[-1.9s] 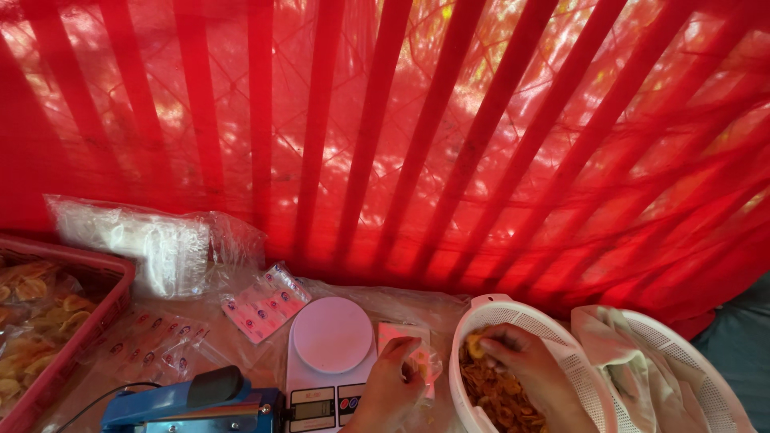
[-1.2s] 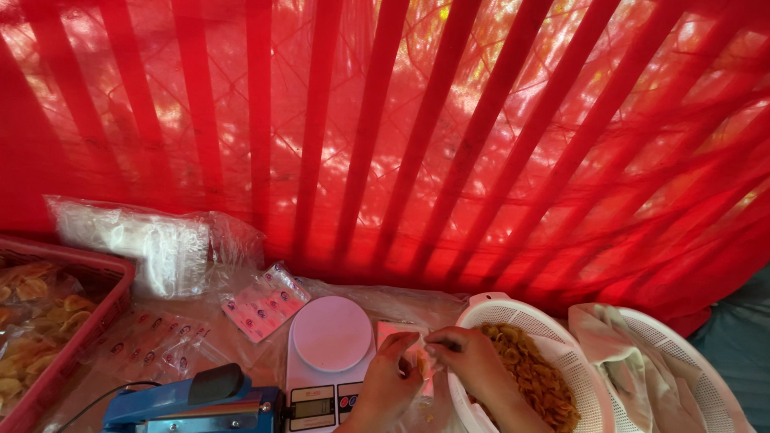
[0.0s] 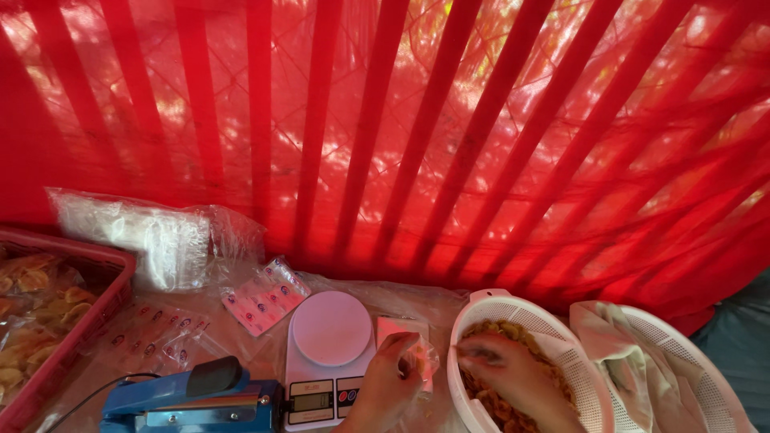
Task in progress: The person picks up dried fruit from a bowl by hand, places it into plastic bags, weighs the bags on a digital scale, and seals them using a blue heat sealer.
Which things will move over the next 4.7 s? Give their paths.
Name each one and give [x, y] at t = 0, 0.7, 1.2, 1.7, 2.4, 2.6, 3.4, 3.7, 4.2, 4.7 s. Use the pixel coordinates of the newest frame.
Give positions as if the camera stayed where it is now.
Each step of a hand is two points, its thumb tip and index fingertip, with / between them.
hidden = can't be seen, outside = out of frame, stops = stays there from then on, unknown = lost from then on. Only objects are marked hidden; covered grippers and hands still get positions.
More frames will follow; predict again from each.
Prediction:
small clear plastic bag of dried fruit: [419, 364] [407, 358] [410, 357] [409, 358] [409, 359] [410, 357] [416, 362] [416, 361] [406, 353] [385, 346]
pinch of dried fruit slices: hidden hidden hidden hidden hidden hidden [467, 344] [423, 348] hidden hidden
left hand: [416, 372]/[416, 339] [402, 365]/[405, 330] [408, 365]/[407, 329] [406, 368]/[406, 334] [409, 362]/[408, 332] [409, 363]/[408, 329] [420, 366]/[414, 336] [412, 366]/[411, 329] [407, 363]/[408, 329] [361, 353]/[368, 328]
right hand: [464, 359]/[462, 352] [475, 370]/[466, 358] [536, 382]/[529, 370] [516, 380]/[520, 374] [466, 332]/[466, 329] [470, 367]/[465, 353] [484, 338]/[477, 333] [433, 355]/[432, 342] [413, 360]/[414, 336] [410, 362]/[405, 353]

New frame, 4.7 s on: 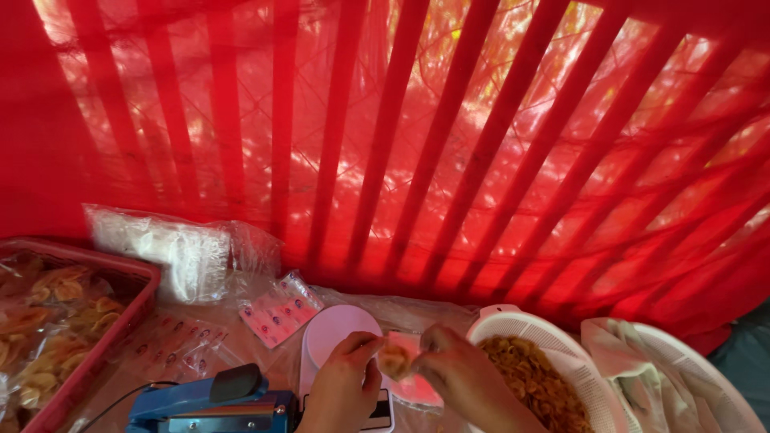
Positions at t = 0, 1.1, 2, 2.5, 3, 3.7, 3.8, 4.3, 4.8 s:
small clear plastic bag of dried fruit: [395, 360] [342, 346] stops
dried fruit slice: hidden hidden hidden hidden hidden hidden hidden [518, 380] [363, 375]
left hand: [371, 367]/[378, 342] [327, 410]/[340, 375] [333, 411]/[349, 384] [335, 408]/[350, 381] [333, 410]/[346, 379] [332, 413]/[345, 382] [330, 412]/[343, 382] [330, 414]/[343, 383] [344, 407]/[342, 362]
right hand: [420, 375]/[415, 366] [455, 356]/[447, 344] [512, 420]/[498, 396] [520, 398]/[514, 376] [524, 400]/[516, 381] [520, 416]/[512, 405] [511, 421]/[506, 408] [524, 373]/[516, 379] [370, 387]/[372, 376]

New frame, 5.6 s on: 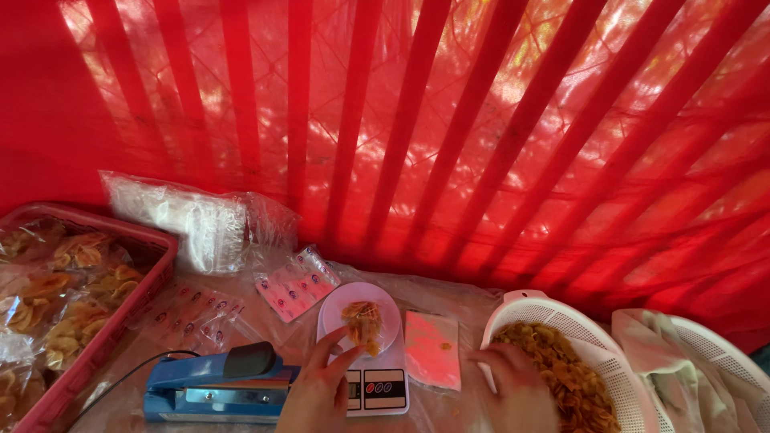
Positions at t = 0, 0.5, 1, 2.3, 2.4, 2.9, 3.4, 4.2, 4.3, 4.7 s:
small clear plastic bag of dried fruit: [363, 327] [364, 329] [362, 328] [415, 365] [414, 358] [429, 344] [415, 345] [402, 357] [401, 361] [407, 362]
left hand: [337, 382]/[361, 347] [348, 390]/[373, 357] [352, 376]/[354, 341] [403, 353]/[394, 344] [404, 347]/[394, 337] [414, 323]/[407, 315] [404, 318]/[401, 301] [391, 326]/[404, 328] [393, 327]/[407, 333] [384, 322]/[407, 329]
right hand: [474, 367]/[474, 355] [539, 417]/[528, 395] [381, 388]/[370, 340] [446, 353]/[455, 352] [444, 361]/[453, 359] [467, 338]/[466, 298] [438, 327]/[425, 322] [431, 343]/[422, 339] [431, 342]/[421, 338] [442, 335]/[430, 331]

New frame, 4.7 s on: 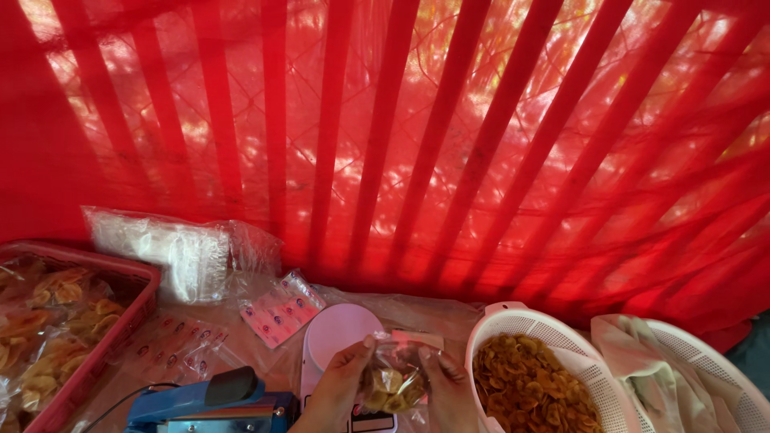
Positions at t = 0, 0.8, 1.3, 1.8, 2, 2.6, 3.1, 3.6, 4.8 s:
small clear plastic bag of dried fruit: [393, 379] [410, 379] [402, 380] [392, 382] [386, 383] [379, 393] [374, 383] [381, 390] [358, 401]
left hand: [369, 340]/[392, 346] [368, 387]/[370, 375] [367, 371]/[369, 365] [370, 367]/[374, 363] [367, 369]/[374, 358] [362, 379]/[370, 367] [346, 369]/[356, 359] [357, 363]/[368, 358] [328, 366]/[343, 367]
right hand: [427, 350]/[415, 346] [443, 352]/[430, 347] [432, 353]/[418, 348] [429, 355]/[416, 351] [410, 359]/[399, 351] [393, 368]/[391, 337] [422, 364]/[417, 336] [424, 361]/[410, 356] [388, 372]/[374, 371]

